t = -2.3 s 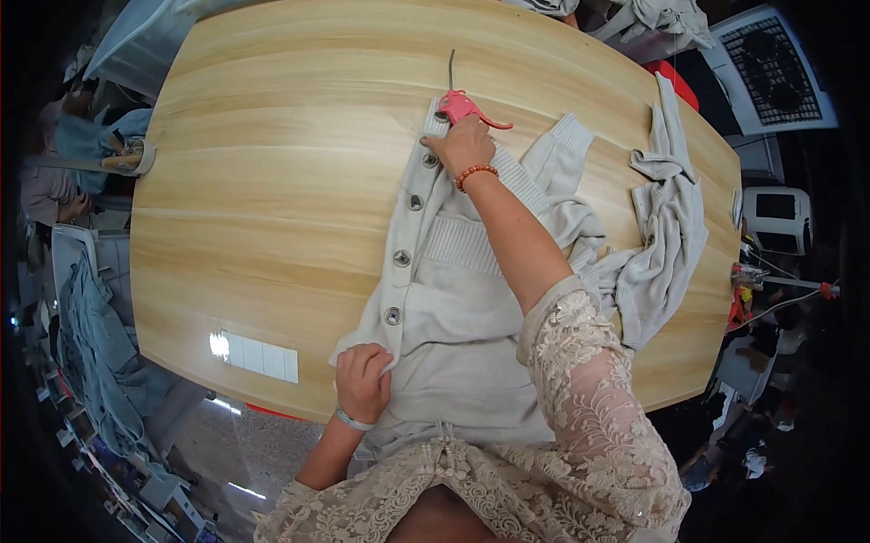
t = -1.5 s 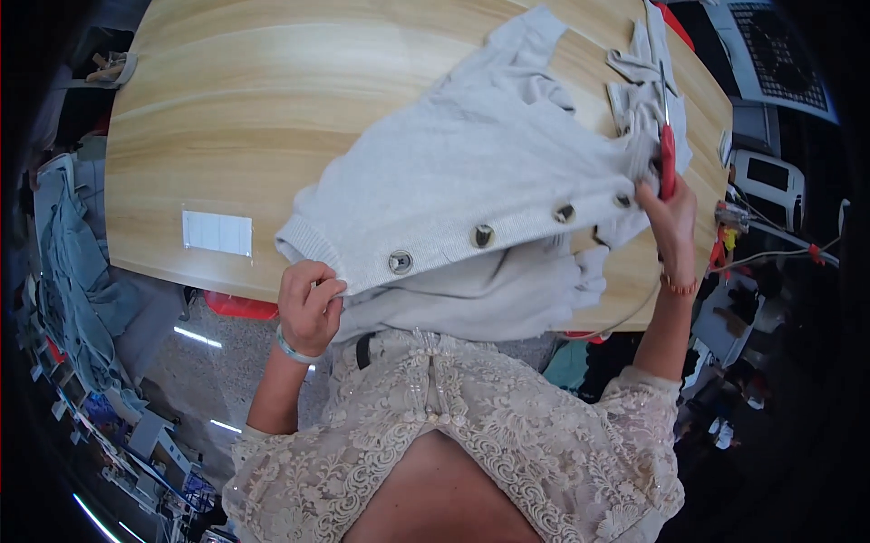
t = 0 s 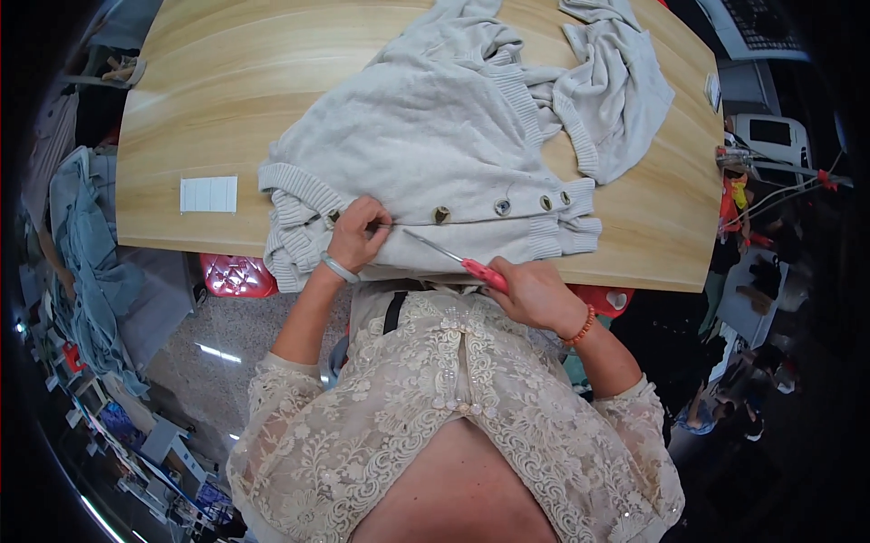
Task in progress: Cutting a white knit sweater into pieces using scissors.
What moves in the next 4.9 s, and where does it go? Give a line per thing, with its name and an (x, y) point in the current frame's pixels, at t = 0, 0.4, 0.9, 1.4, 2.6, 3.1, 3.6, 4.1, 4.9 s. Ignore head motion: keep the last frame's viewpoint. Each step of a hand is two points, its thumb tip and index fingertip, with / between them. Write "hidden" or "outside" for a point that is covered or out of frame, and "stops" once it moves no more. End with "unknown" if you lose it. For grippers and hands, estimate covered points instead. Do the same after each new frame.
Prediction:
red air blow gun with metal nozzle: (481, 273) (510, 277) (516, 279) (536, 295) (567, 285) (597, 272) (620, 122) (542, 103) (492, 89)
white knit buttoned cardigan: (415, 149) (430, 140) (445, 142) (462, 157) (475, 139) (431, 199) stops
white knit buttoned cardigan: (612, 88) (612, 88) (612, 88) (612, 88) (612, 88) (617, 93) (550, 50) (466, 97) (406, 83)
left hand: (383, 227)/(383, 222) (432, 229)/(437, 201) (433, 216)/(440, 204) (483, 227)/(485, 217) (539, 210)/(539, 205) (582, 162)/(588, 152) outside (389, 132)/(406, 94) (268, 49)/(290, 43)
right hand: (491, 293)/(495, 273) (518, 295)/(515, 272) (518, 297)/(522, 278) (539, 316)/(543, 299) (564, 298)/(568, 295) (589, 275)/(587, 279) (580, 138)/(612, 135) (528, 141)/(549, 119) (475, 146)/(506, 104)

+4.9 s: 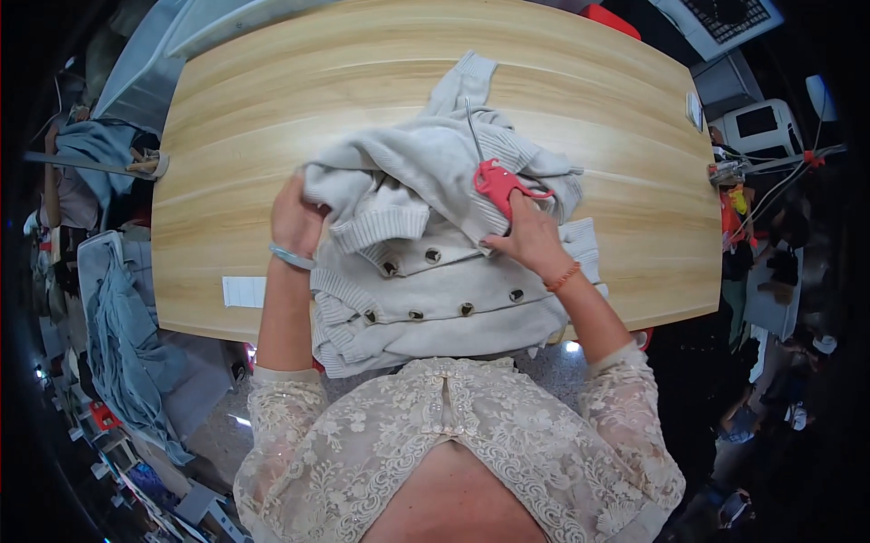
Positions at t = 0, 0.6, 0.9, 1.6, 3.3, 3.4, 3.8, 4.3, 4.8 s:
red air blow gun with metal nozzle: (496, 185) (576, 70) (485, 151) (710, 226) (568, 342) (560, 344) (553, 342) (463, 324) (423, 340)
white knit buttoned cardigan: (421, 190) (465, 166) (465, 184) (496, 221) (441, 225) (441, 225) (441, 225) (441, 225) (435, 234)
left hand: (297, 171)/(315, 162) (405, 202)/(419, 180) (443, 217)/(457, 199) (311, 247)/(330, 252) (551, 323)/(559, 292) (553, 324)/(560, 293) (508, 334)/(499, 286) (415, 319)/(381, 293) (335, 320)/(331, 302)
right hand: (489, 240)/(510, 196) (551, 102)/(571, 76) (484, 186)/(494, 161) (683, 257)/(682, 245) (578, 357)/(584, 344) (571, 359)/(576, 344) (563, 355)/(565, 344) (484, 337)/(485, 323) (447, 353)/(450, 340)

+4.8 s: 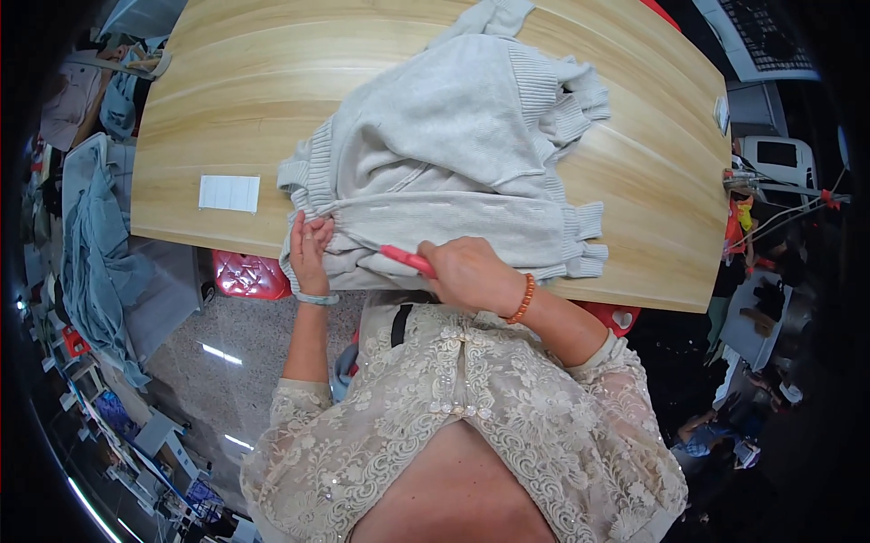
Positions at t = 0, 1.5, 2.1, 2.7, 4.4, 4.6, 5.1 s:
red air blow gun with metal nozzle: (405, 258) (542, 234) (574, 113) (530, 101) (526, 69) (456, 77) (432, 88)
white knit buttoned cardigan: (435, 156) (606, 220) (448, 118) (449, 158) (582, 216) (584, 198) (558, 176)
left hand: (310, 228)/(309, 209) (451, 166)/(532, 114) (421, 176)/(427, 156) (441, 238)/(418, 218) (380, 173)/(347, 148) (294, 183)/(294, 196) (248, 131)/(233, 133)
right hand: (429, 277)/(435, 263) (551, 251)/(561, 235) (552, 127)/(555, 138) (510, 139)/(538, 122) (515, 130)/(543, 116) (444, 135)/(468, 119) (446, 130)/(445, 120)

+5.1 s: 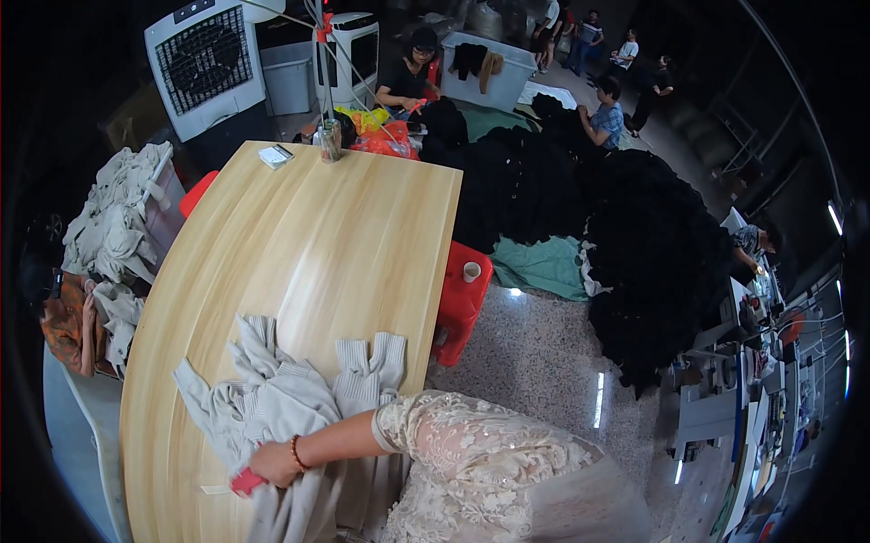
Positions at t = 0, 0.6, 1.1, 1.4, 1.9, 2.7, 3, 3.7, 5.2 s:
red air blow gun with metal nozzle: (246, 481) (319, 388) (325, 378) (338, 371) (393, 391) (399, 451) (397, 463) (418, 442) (438, 407)
white knit buttoned cardigan: (288, 434) (296, 445) (299, 438) (294, 448) (298, 467) (297, 469) (304, 442) (309, 433) (308, 427)
left hand: outside (330, 539)/(314, 527) (317, 531)/(310, 524) outside/(307, 538) (350, 531)/(338, 528) (352, 505)/(333, 502) (354, 502)/(347, 504) (358, 477)/(350, 478) (375, 409)/(373, 408)
right hand: (276, 476)/(270, 474) (350, 399)/(335, 382) (350, 384)/(342, 371) (365, 370)/(356, 370) (405, 387)/(385, 384) (414, 448)/(395, 447) (414, 463)/(407, 454) (434, 443)/(428, 434) (455, 413)/(454, 403)

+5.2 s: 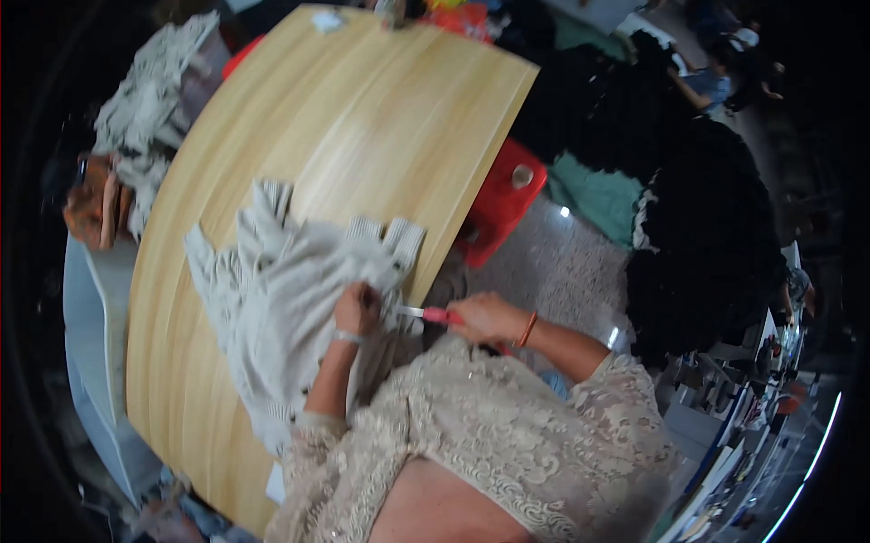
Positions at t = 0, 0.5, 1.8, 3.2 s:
red air blow gun with metal nozzle: (438, 315) (474, 303) (492, 194) hidden
white knit buttoned cardigan: (299, 305) (302, 312) (309, 283) (290, 352)
left hand: (374, 299)/(372, 298) (395, 281)/(393, 273) (356, 324)/(344, 301) (357, 369)/(335, 357)
right hand: (453, 327)/(456, 315) (482, 313)/(484, 302) (493, 205)/(494, 209) (358, 339)/(326, 320)

